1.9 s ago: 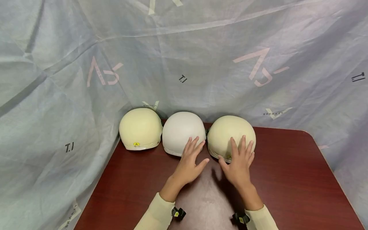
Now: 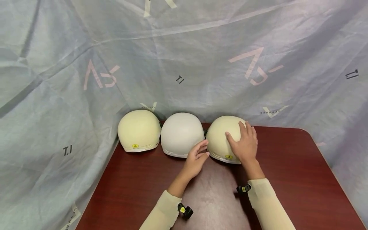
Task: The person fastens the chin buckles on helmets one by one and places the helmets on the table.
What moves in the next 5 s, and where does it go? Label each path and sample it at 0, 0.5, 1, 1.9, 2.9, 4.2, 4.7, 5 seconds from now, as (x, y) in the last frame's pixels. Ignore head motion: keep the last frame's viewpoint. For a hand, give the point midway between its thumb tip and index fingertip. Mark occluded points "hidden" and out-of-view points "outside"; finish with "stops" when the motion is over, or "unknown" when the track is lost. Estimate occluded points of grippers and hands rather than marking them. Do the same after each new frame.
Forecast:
cream helmet with chin strap: (229, 139) (230, 144) (230, 150) (229, 157) (230, 163) (229, 164) (231, 165) (232, 165)
left hand: (210, 146) (210, 145) (212, 145) (218, 140) (223, 143) (227, 146) (239, 149) (245, 154)
right hand: (236, 128) (237, 133) (238, 139) (236, 147) (237, 153) (243, 153) (254, 156) (259, 157)

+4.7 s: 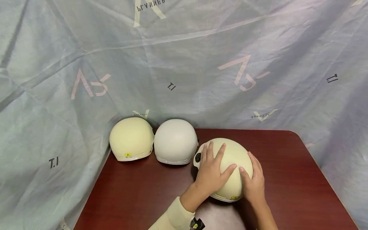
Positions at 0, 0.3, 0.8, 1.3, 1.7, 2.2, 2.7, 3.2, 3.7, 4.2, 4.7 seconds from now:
cream helmet with chin strap: (224, 169) (225, 170) (228, 170) (231, 170) (233, 170) stops
left hand: (232, 154) (238, 158) (242, 174) (245, 177) (243, 173) (227, 156) (229, 158) (229, 161) (227, 157) (220, 154) (226, 152)
right hand: (247, 159) (251, 161) (251, 160) (253, 163) (256, 163) (254, 160) (249, 163) (236, 168) (243, 168) (246, 169) (240, 174)

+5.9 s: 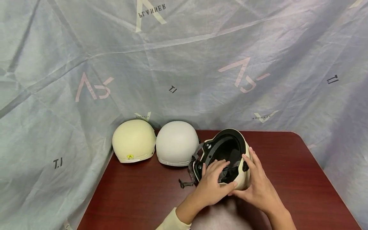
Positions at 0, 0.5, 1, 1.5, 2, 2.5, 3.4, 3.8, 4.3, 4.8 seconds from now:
cream helmet with chin strap: (223, 161) (223, 161) (221, 164) (219, 168) (215, 171) (215, 173) (214, 171) (213, 171) (214, 175) (214, 175)
left hand: (236, 171) (230, 186) (233, 191) (226, 191) (203, 177) (210, 187) (210, 192) (206, 193) (205, 200) (205, 201)
right hand: (240, 173) (245, 172) (239, 182) (240, 190) (242, 180) (238, 170) (241, 173) (239, 172) (240, 176) (238, 176)

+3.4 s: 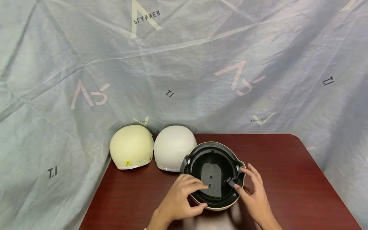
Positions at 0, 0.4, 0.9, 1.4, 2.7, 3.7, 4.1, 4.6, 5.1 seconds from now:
left hand: (209, 197) (205, 198) (204, 205) (204, 207) (211, 204) (213, 205) stops
right hand: (240, 177) (238, 176) (239, 180) (237, 180) (233, 182) (226, 173) (228, 172) (228, 168) (228, 168)

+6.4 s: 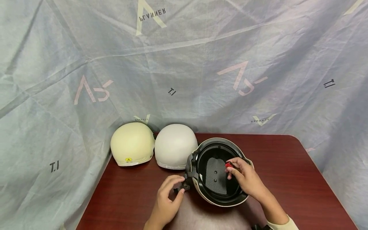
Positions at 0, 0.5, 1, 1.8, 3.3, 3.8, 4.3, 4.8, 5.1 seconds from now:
left hand: (187, 185) (183, 183) (178, 190) (181, 192) (170, 176) (170, 177) (179, 178) stops

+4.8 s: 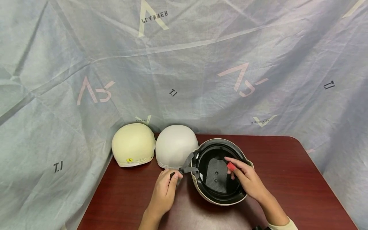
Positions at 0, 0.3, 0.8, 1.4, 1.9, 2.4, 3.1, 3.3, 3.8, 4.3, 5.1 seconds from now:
left hand: (182, 176) (181, 178) (183, 180) (192, 177) (209, 181) (213, 173) (223, 181) (224, 181) (226, 181) (226, 182) (223, 179)
right hand: (231, 162) (230, 163) (237, 170) (239, 174) (243, 173) (240, 174) (237, 176) stops

